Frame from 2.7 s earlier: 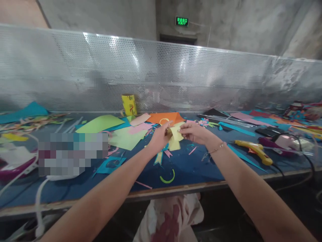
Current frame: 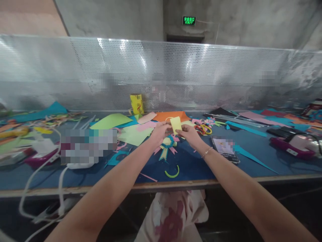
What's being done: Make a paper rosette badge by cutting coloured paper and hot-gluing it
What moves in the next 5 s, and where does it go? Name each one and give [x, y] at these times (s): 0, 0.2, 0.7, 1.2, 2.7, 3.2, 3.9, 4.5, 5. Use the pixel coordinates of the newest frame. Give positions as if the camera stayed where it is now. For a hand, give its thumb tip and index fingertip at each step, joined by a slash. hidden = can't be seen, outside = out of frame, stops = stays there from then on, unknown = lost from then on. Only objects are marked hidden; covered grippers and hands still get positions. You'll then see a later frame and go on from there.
small pale yellow paper piece: [176, 124] [177, 123] [176, 122] [172, 120] [161, 113] [162, 113] [163, 113] [160, 115] [162, 116]
red and yellow scissors: [203, 129] [203, 129] [203, 129] [197, 129] [186, 132] [182, 134] [182, 134] stops
left hand: [174, 127]/[174, 125] [180, 132]/[177, 129] [179, 130]/[177, 129] [176, 129]/[174, 128] [167, 119]/[165, 117] [168, 118]/[166, 117] [169, 119]/[167, 118] [165, 116]/[164, 114] [169, 119]/[167, 116]
right hand: [175, 131]/[177, 130] [177, 131]/[178, 130] [176, 131]/[178, 129] [200, 130]/[202, 129] [179, 131]/[184, 132] [177, 132]/[181, 136] [176, 132]/[181, 136] [175, 135]/[179, 138] [175, 132]/[178, 139]

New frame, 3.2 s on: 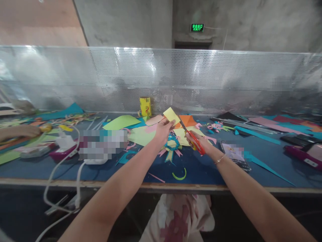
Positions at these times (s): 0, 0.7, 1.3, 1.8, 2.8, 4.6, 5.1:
small pale yellow paper piece: [171, 116] [172, 116] [169, 118] [171, 119] [171, 119] [177, 121] [176, 124]
left hand: [177, 121]/[175, 119] [177, 122]/[175, 121] [173, 119]/[172, 117] [177, 122]/[175, 119] [177, 122]/[176, 119] [181, 130]/[179, 124] [177, 122]/[173, 123]
right hand: [185, 135]/[188, 139] [184, 135]/[188, 139] [183, 137]/[186, 141] [183, 134]/[186, 142] [184, 134]/[186, 140] [188, 129]/[190, 134] [188, 129]/[191, 135]

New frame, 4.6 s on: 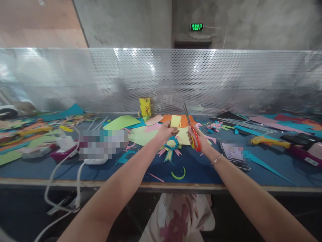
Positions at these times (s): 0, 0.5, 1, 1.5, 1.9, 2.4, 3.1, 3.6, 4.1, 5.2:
small pale yellow paper piece: [176, 121] [175, 124] [171, 122] [172, 124] [171, 124] [172, 124] [173, 125] [174, 127] [174, 126] [172, 115]
red and yellow scissors: [192, 132] [192, 132] [187, 136] stops
left hand: [179, 130]/[178, 124] [176, 122]/[172, 122] [172, 117]/[169, 120] [177, 121]/[173, 120] [174, 119]/[170, 121] [173, 119]/[171, 120] [172, 119]/[172, 120] [175, 120]/[174, 122] [173, 121]/[172, 121] [175, 122]/[167, 119]
right hand: [187, 128]/[189, 134] [187, 129]/[190, 135] [182, 136]/[185, 140] [181, 138]/[184, 141] [180, 139]/[184, 142] [179, 137]/[184, 141] [180, 137]/[185, 142] [181, 134]/[184, 142] [184, 131]/[187, 137] [182, 134]/[185, 138]

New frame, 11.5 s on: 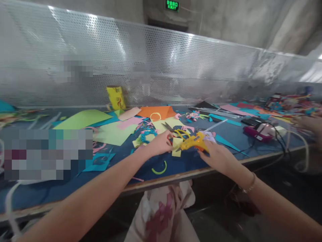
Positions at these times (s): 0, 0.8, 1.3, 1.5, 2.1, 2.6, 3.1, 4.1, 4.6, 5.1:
yellow hot glue gun: [195, 142] [200, 135] [203, 137] [202, 139] [201, 141] [204, 137] [195, 139] [191, 141] stops
left hand: [173, 150]/[174, 141] [196, 149]/[193, 154] [212, 158]/[209, 166] [212, 160]/[208, 170] [207, 164]/[205, 175] [166, 152]/[159, 163] [163, 137]/[168, 140] [174, 141]/[182, 140] stops
right hand: [200, 151]/[202, 146] [206, 148]/[202, 144] [206, 150]/[210, 136] [206, 153]/[211, 139] [206, 154]/[210, 140] [210, 149]/[211, 139] [197, 152]/[203, 141] [198, 151]/[201, 144] stops

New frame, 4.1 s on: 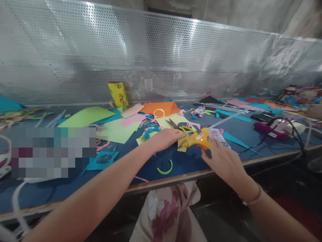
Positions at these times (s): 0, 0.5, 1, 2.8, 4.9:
small pale yellow paper piece: [182, 144] [183, 144] [183, 144] [175, 128] hidden
yellow hot glue gun: [198, 139] [200, 140] [199, 140] [257, 127] [257, 127]
blue, yellow and pink paper rosette: [150, 136] [150, 136] [150, 136] [150, 136] [152, 119]
left hand: [179, 139]/[187, 137] [180, 139]/[187, 137] [180, 139]/[186, 137] [169, 122]/[170, 120] [152, 121]/[149, 107]

